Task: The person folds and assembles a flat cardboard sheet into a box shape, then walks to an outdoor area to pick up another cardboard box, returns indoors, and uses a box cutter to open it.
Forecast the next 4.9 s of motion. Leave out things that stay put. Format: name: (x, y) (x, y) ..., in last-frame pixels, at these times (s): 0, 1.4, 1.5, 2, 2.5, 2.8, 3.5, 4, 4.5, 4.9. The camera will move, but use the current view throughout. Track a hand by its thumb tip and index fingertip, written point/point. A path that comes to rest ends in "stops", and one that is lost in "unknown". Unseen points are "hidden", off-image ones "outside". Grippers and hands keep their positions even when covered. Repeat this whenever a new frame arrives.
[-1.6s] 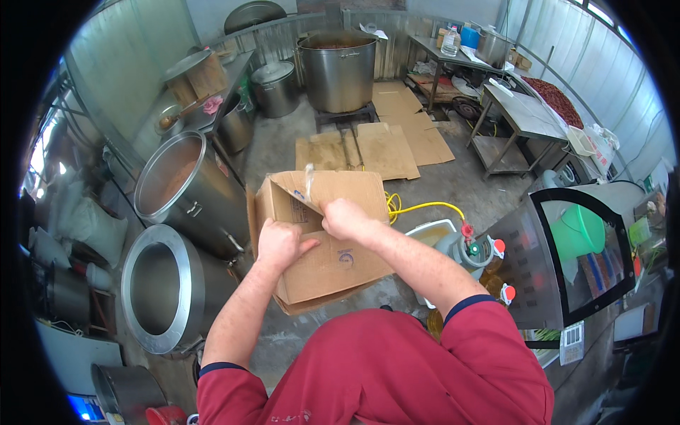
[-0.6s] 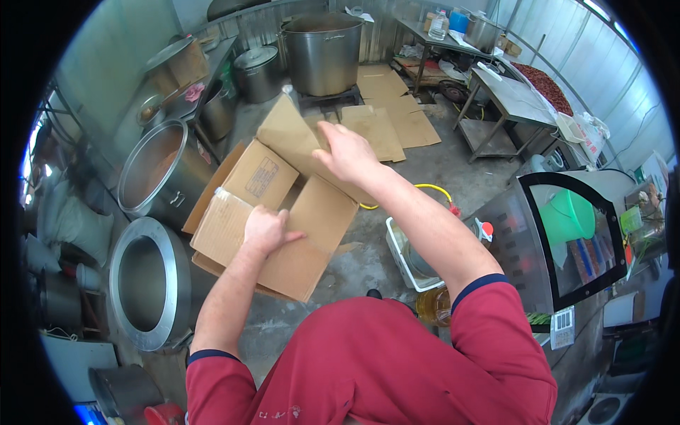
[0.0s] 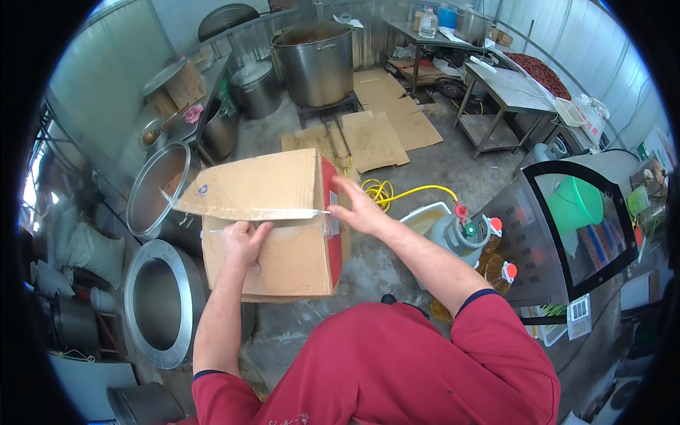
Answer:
brown cardboard box with a red side: (271, 225) (282, 220) (277, 217) (277, 229) (274, 230) (269, 241) (344, 273) (369, 249) (389, 276) (361, 276)
yellow box cutter: hidden hidden hidden hidden hidden hidden hidden (635, 224) (636, 228) (586, 240)
left hand: (271, 225)/(254, 237) (314, 237)/(293, 248) (315, 236)/(293, 247) (346, 222)/(332, 209) (343, 248)/(334, 251) (343, 244)/(330, 248) (322, 236)/(314, 245) (332, 265)/(322, 263) (323, 272)/(314, 267) (331, 277)/(314, 267)
right hand: (329, 211)/(327, 180) (346, 165)/(332, 173) (342, 160)/(331, 166) (316, 184)/(320, 188) (341, 197)/(337, 201) (335, 194)/(334, 199) (488, 253)/(489, 253) (634, 233)/(634, 238) (632, 229)/(630, 233) (583, 247)/(580, 239)

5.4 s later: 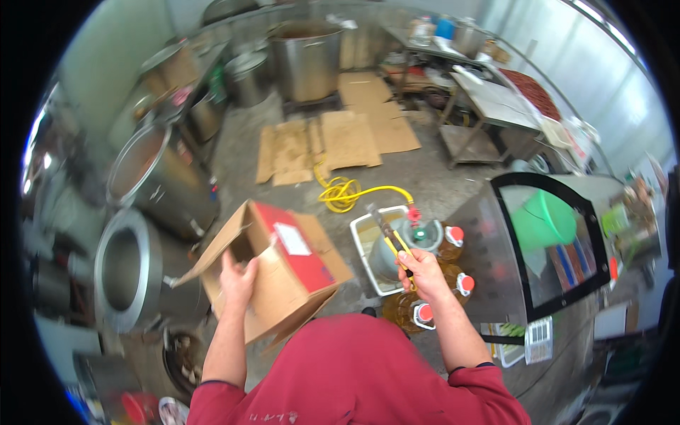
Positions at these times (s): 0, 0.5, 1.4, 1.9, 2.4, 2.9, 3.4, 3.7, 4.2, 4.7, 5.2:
brown cardboard box with a red side: (274, 271) (268, 268) (266, 267) (261, 211) (273, 232) (273, 225) (267, 217) (279, 200) (259, 224) (273, 237) (309, 204)
yellow box cutter: (393, 242) (312, 248) (355, 242) (343, 262) (336, 253) (338, 252) (345, 290) (373, 235) (384, 197) (356, 182) (313, 221)
left hand: (255, 261)/(227, 245) (267, 268)/(238, 254) (252, 214)/(243, 221) (225, 181)/(225, 179) (207, 207)/(212, 204) (211, 205)/(215, 202) (203, 198)/(206, 194) (216, 201)/(213, 195) (179, 208)/(188, 196) (180, 240)/(194, 237) (282, 226)/(283, 207)
right hand: (400, 253)/(398, 265) (323, 253)/(332, 261) (349, 258)/(350, 251) (346, 273)/(349, 277) (341, 262)/(342, 270) (337, 261)/(341, 267) (347, 301)/(355, 299) (371, 246)/(371, 247) (368, 203)/(368, 206) (334, 196)/(343, 195) (311, 243)/(318, 229)

